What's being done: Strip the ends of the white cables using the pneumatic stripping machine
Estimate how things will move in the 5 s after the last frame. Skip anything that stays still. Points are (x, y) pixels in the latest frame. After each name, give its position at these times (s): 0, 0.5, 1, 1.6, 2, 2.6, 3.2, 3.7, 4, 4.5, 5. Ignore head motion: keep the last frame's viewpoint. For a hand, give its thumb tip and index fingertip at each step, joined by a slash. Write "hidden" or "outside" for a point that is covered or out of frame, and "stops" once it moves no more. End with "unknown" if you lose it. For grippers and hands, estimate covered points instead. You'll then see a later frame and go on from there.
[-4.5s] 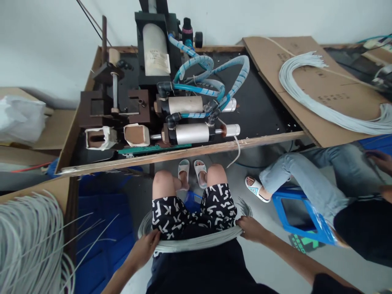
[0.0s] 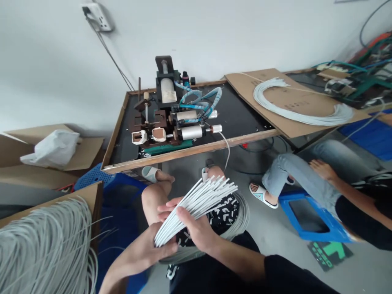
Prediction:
bundle of white cables: (184, 214) (187, 201) (193, 193) (191, 182) (191, 183) (193, 185) (193, 199) (196, 196) (204, 188) (200, 188) (197, 185)
single white cable: hidden hidden hidden (147, 180) (148, 174) (148, 172) (174, 179) hidden hidden hidden hidden
left hand: (176, 245)/(175, 237) (179, 195)/(186, 193) unknown
right hand: (176, 209)/(166, 207) (176, 197)/(174, 197) (199, 181)/(193, 187) (200, 167)/(195, 172) (198, 170)/(194, 174) (199, 172)/(194, 176) (195, 188)/(188, 194) (197, 187)/(190, 183) (202, 180)/(198, 173) (199, 180)/(195, 175) (205, 171)/(200, 169)

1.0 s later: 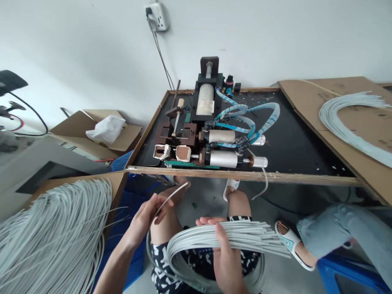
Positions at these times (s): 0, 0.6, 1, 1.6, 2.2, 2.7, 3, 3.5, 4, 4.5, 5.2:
bundle of white cables: (208, 237) (210, 230) (209, 231) (210, 234) (207, 255) (211, 245) (224, 237) (218, 233) (215, 233) stops
single white cable: hidden (160, 200) (164, 191) (164, 187) (190, 207) hidden hidden hidden hidden hidden hidden
single white cable: hidden hidden hidden hidden hidden hidden hidden hidden (169, 186) (172, 178) (170, 180)
right hand: (218, 222)/(209, 225) (225, 213)/(216, 216) (221, 215)/(215, 217) (222, 219)/(215, 220) (212, 239)/(201, 241) (215, 233)/(206, 218) (223, 222)/(219, 206) (219, 221)/(215, 207) (231, 219)/(223, 208) (231, 218)/(223, 208) (230, 219)/(221, 211)

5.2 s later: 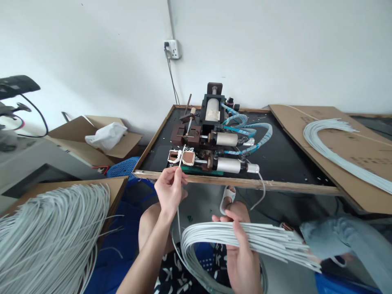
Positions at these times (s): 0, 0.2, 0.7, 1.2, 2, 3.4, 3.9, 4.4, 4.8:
bundle of white cables: (220, 233) (214, 240) (217, 243) (220, 254) (222, 258) (220, 248) (222, 237) (225, 232) (227, 234)
single white cable: (179, 184) (191, 204) (182, 203) hidden hidden hidden hidden hidden hidden
single white cable: hidden hidden hidden hidden hidden (219, 230) (181, 197) (180, 185) (179, 184)
left hand: (181, 171)/(182, 174) (187, 188)/(190, 188) (159, 177)/(162, 170) (205, 228)/(213, 228) (157, 172)/(158, 164) (217, 237)/(220, 238) (185, 185)/(184, 190) (180, 171)/(182, 175) (180, 170)/(181, 173)
right hand: (236, 219)/(226, 214) (231, 223)/(222, 219) (232, 225)/(222, 223) (235, 235)/(224, 232) (237, 238)/(227, 234) (219, 231)/(215, 221) (233, 220)/(227, 217) (239, 219)/(233, 215) (240, 222)/(235, 218)

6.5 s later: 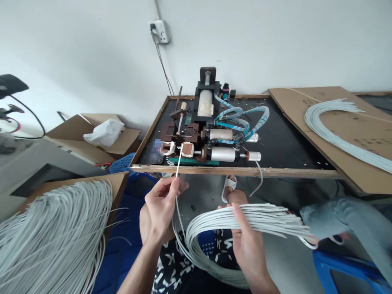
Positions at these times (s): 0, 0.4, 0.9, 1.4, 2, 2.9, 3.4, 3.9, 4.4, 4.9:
bundle of white cables: (224, 219) (225, 217) (224, 214) (226, 220) (232, 236) (213, 239) (219, 218) (216, 209) (218, 207) (220, 208)
single white cable: (176, 189) (174, 180) (174, 177) (203, 196) hidden hidden hidden hidden hidden hidden
single white cable: hidden hidden hidden hidden hidden hidden (177, 188) (174, 178) stops
left hand: (178, 179)/(179, 184) (176, 165)/(176, 170) (175, 165)/(176, 170) (204, 196)/(203, 198) (224, 207)/(225, 209) (205, 231)/(211, 230) (177, 181)/(184, 185) (177, 165)/(178, 171) (177, 164)/(179, 170) (176, 171)/(178, 177)
right hand: (233, 203)/(233, 205) (237, 203)/(237, 204) (234, 201)/(235, 201) (225, 209)/(224, 211) (232, 225)/(226, 226) unknown

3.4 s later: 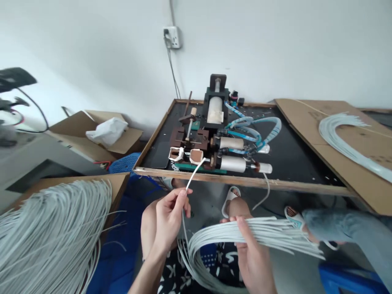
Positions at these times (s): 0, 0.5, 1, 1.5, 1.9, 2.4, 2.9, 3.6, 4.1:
bundle of white cables: (228, 232) (225, 222) (227, 220) (230, 221) (227, 234) (228, 231) (226, 232) (235, 228) (234, 226)
single white cable: (184, 196) (181, 185) (182, 184) (179, 183) (211, 200) hidden hidden hidden hidden
single white cable: hidden hidden hidden hidden hidden hidden (208, 210) (182, 186) (183, 185)
left hand: (185, 189)/(191, 193) (185, 172)/(185, 178) (186, 171)/(186, 177) (183, 178)/(185, 185) (214, 207)/(218, 200) (219, 226)/(223, 222) (209, 210)/(211, 214) (185, 172)/(184, 179) (185, 171)/(184, 178)
right hand: (239, 218)/(239, 219) (237, 209)/(238, 210) (239, 207)/(238, 209) (240, 209)/(240, 211) (228, 220)/(229, 222) (228, 216)/(234, 216) (231, 216)/(235, 218) (247, 213)/(247, 218) (246, 211)/(245, 215)

